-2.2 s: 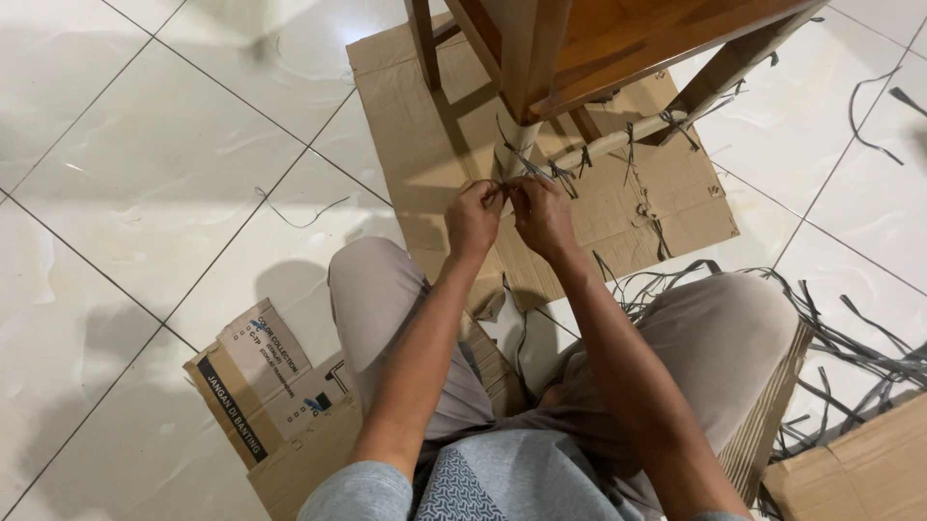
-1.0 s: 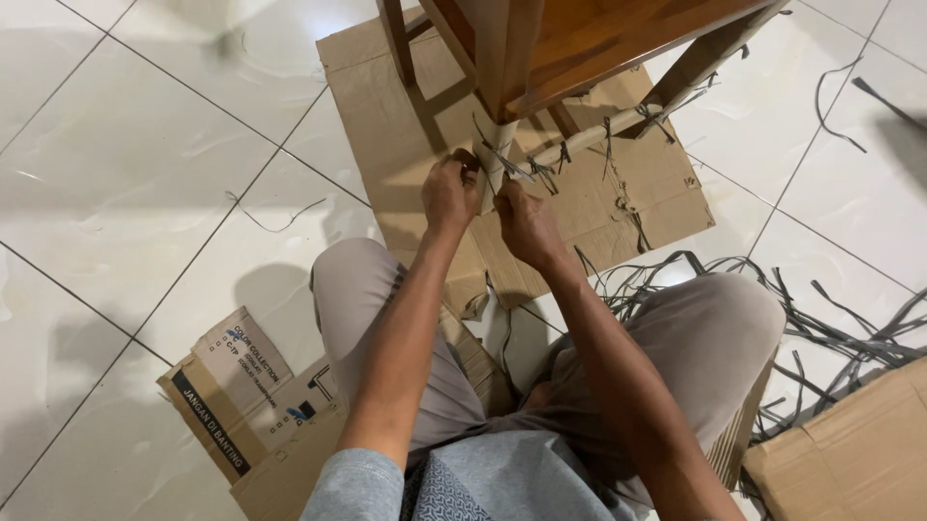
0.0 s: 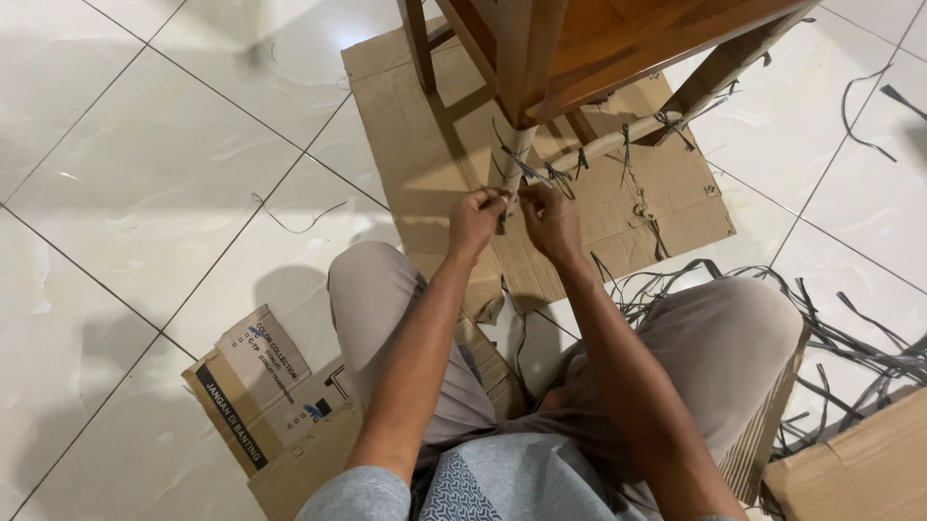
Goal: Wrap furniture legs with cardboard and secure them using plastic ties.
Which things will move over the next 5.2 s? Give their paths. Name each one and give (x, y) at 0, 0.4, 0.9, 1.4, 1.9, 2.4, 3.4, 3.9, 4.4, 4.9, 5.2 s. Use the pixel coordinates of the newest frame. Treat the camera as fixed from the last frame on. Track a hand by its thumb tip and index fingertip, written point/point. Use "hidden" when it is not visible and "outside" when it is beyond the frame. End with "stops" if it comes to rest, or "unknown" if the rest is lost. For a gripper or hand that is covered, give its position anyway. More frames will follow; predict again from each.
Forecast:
dark plastic tie: (511, 195) (510, 206) (504, 205) (495, 194) (497, 188) (506, 188) (504, 182) (508, 178) (507, 175) (508, 165) (508, 165)
left hand: (504, 201)/(505, 201) (504, 215)/(510, 205) (499, 212)/(503, 204) (475, 180)/(493, 187) (497, 191)/(496, 193) (496, 189)/(500, 196) (496, 195)/(498, 187) (500, 186)/(496, 184) (499, 184)/(495, 187) (501, 196)/(500, 193) (494, 209)/(498, 203)
right hand: (519, 202)/(519, 199) (516, 194)/(517, 192) (510, 195)/(505, 192) (510, 194)/(505, 191) (509, 197)/(505, 192) (516, 195)/(517, 192) (508, 193)/(505, 189) (521, 190)/(519, 192) (517, 183)/(517, 188) (563, 164)/(548, 178) (554, 199)/(548, 208)

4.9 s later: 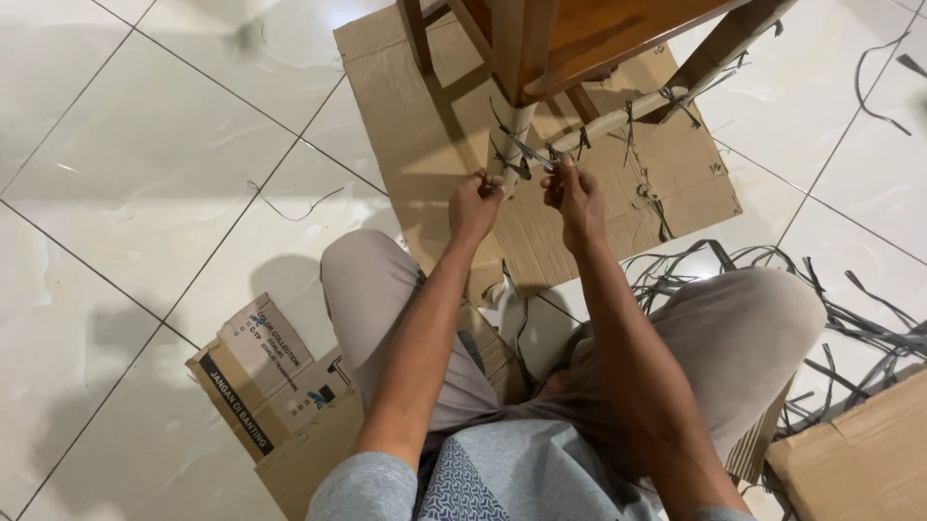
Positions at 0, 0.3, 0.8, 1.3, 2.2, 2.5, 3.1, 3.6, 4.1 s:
dark plastic tie: (523, 310) (523, 310) (521, 296) (513, 297) (510, 226) (485, 227) (489, 241) (482, 244) (594, 188)
left hand: (500, 190)/(499, 186) (494, 202)/(498, 196) (484, 225)/(489, 221) (487, 228)/(493, 224) (499, 187)/(499, 190) (445, 176)/(453, 179) (456, 176)/(463, 179) (469, 181)/(478, 184) (471, 157)/(467, 151)
right hand: (563, 156)/(548, 171) (555, 191)/(549, 201) (527, 300)/(541, 299) (514, 308)/(525, 316) (528, 232)/(526, 234) (533, 228)/(539, 239) (550, 236)/(553, 237) (505, 238)/(505, 243) (615, 189)/(614, 198)

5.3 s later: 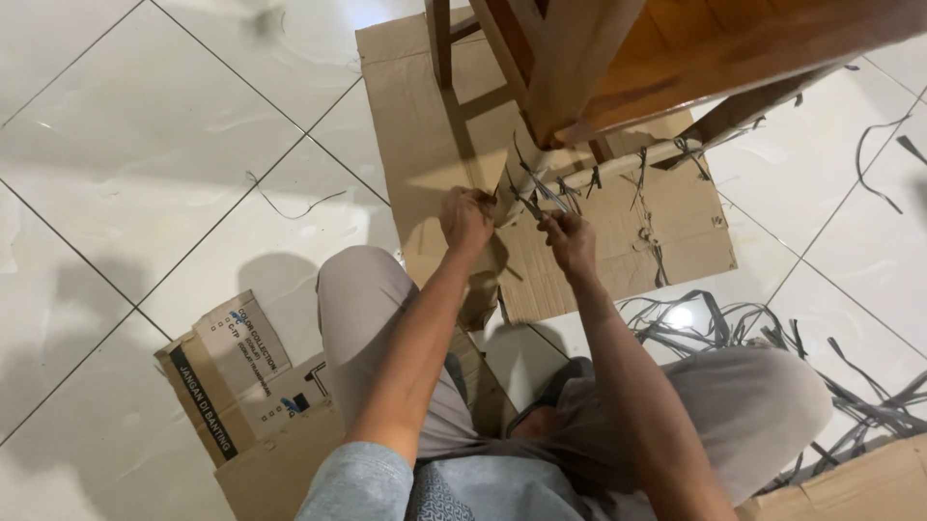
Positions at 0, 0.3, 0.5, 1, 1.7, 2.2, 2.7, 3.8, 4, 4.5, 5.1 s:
dark plastic tie: (514, 211) (510, 219) (515, 226) (512, 232) (514, 230) (505, 226) (514, 228) (512, 226) (510, 226) (509, 224) (508, 216)
left hand: (491, 204)/(479, 203) (498, 217)/(497, 219) (510, 218)/(502, 221) (518, 226)/(506, 228) (503, 249)/(507, 238) (497, 218)/(500, 223) (514, 226)/(510, 228) (507, 228)/(504, 238) (503, 228)/(502, 235) (494, 220)/(486, 224) (491, 202)/(490, 202)
right hand: (542, 217)/(542, 220) (531, 228)/(529, 227) (520, 242)/(518, 239) (518, 254)/(514, 248) (517, 231)/(520, 227) (515, 232)/(513, 229) (519, 233)/(521, 231) (519, 238)/(516, 231) (519, 238)/(516, 232) (528, 237)/(526, 224) (529, 235)/(524, 226)

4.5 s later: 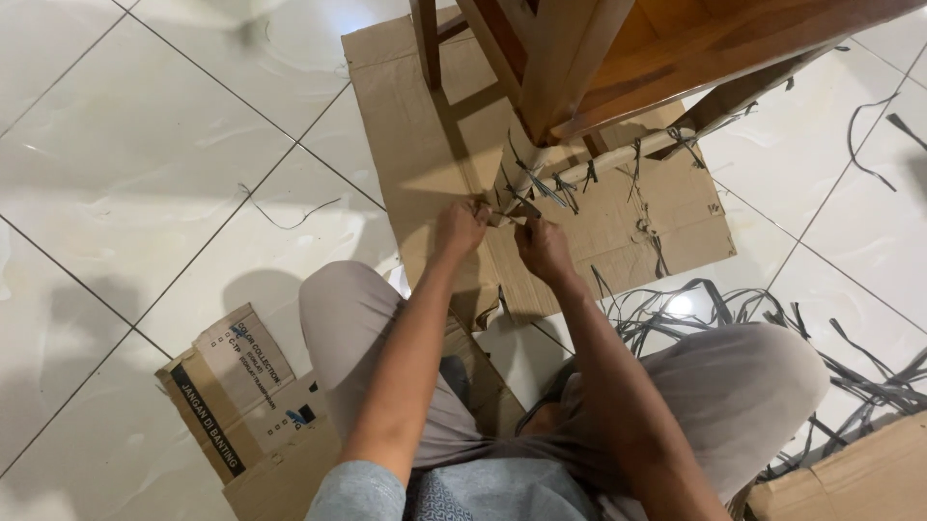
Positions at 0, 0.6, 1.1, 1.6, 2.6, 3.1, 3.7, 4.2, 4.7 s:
left hand: (486, 213)/(478, 217) (482, 195)/(481, 195) (495, 213)/(491, 220) (488, 216)/(487, 226) (498, 211)/(490, 216) (496, 216)/(494, 217) (479, 215)/(477, 222) (473, 186)/(485, 186) (496, 191)/(487, 194)
right hand: (521, 228)/(519, 215) (522, 225)/(517, 217) (510, 214)/(507, 217) (498, 224)/(498, 220) (504, 218)/(509, 220) (503, 226)/(503, 221) (506, 229)/(510, 229) (503, 235)/(509, 237) (505, 246)/(512, 251)

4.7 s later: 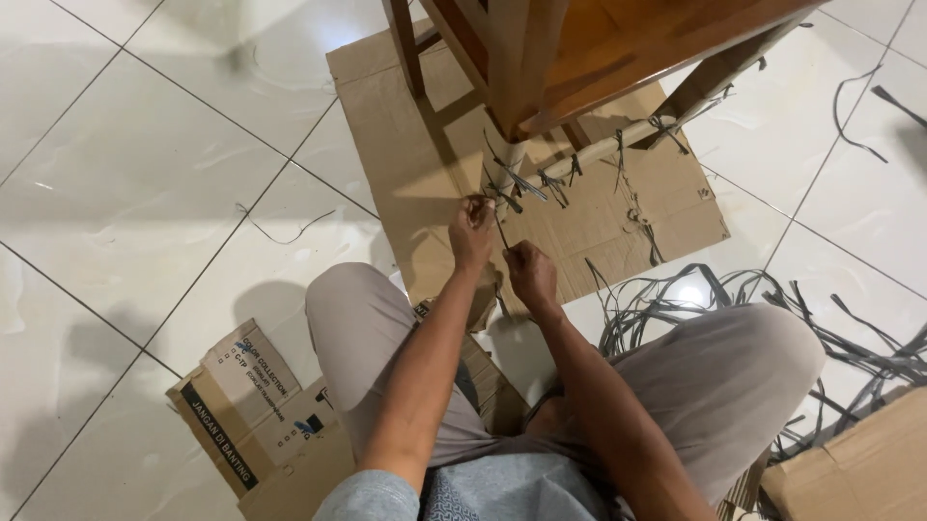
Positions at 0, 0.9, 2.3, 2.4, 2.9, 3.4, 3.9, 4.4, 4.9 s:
dark plastic tie: (600, 289) (600, 289) (606, 310) (606, 310) (629, 280) (618, 274) (595, 253) (578, 243) (568, 258)
dark plastic tie: hidden hidden hidden hidden (636, 312) (629, 311) (638, 282) (636, 289) (615, 286)
left hand: (492, 201)/(484, 205) (590, 283)/(587, 281) (584, 309)/(584, 310) (583, 309)/(583, 311) (576, 301)/(573, 301) (604, 258)/(599, 261) (561, 219)/(561, 223) (566, 231)/(566, 236) (561, 245)/(557, 245)
right hand: (506, 254)/(514, 259) (572, 317)/(570, 314) (600, 328)/(596, 322) (599, 329)/(596, 323) (609, 283)/(608, 288) (603, 287)/(604, 295) (636, 286)/(635, 296) (644, 302)/(644, 304) (658, 311)/(664, 312)

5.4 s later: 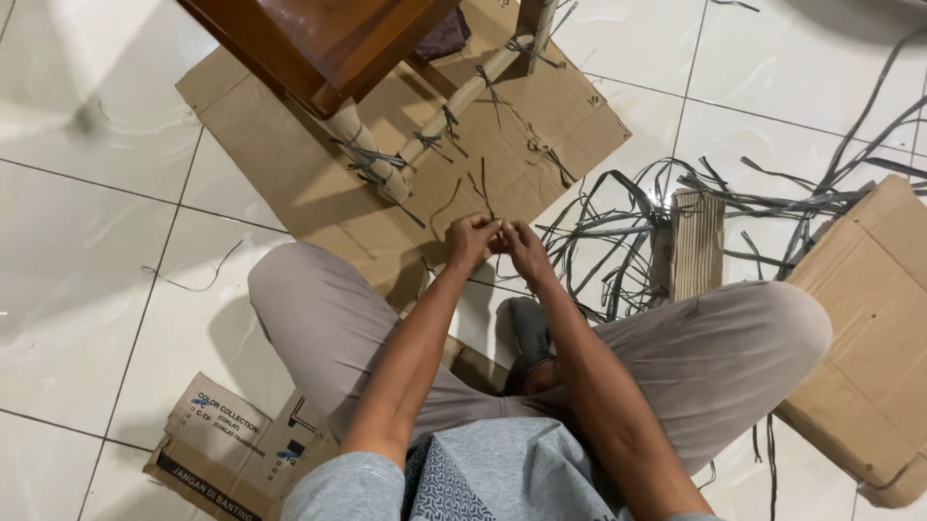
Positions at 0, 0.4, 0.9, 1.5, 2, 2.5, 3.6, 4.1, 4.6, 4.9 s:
dark plastic tie: (490, 229) (469, 205) (453, 165) (425, 199) (400, 193) (426, 190) (417, 208) (415, 217) (406, 209) (406, 206)
left hand: (501, 223)/(493, 222) (453, 211)/(450, 214) (378, 178)/(383, 178) (351, 221)/(363, 224) (390, 192)/(389, 195) (401, 201)/(411, 201) (410, 197)/(402, 207) (419, 204)/(411, 200) (413, 212)/(415, 209) (418, 220)/(419, 217)
right hand: (497, 221)/(496, 228) (499, 222)/(504, 230) (469, 192)/(475, 197) (432, 178)/(433, 183) (440, 186)/(441, 191) (450, 192)/(454, 198) (426, 217)/(426, 220) (419, 232)/(416, 231) (399, 203)/(411, 209) (397, 206)/(413, 211)

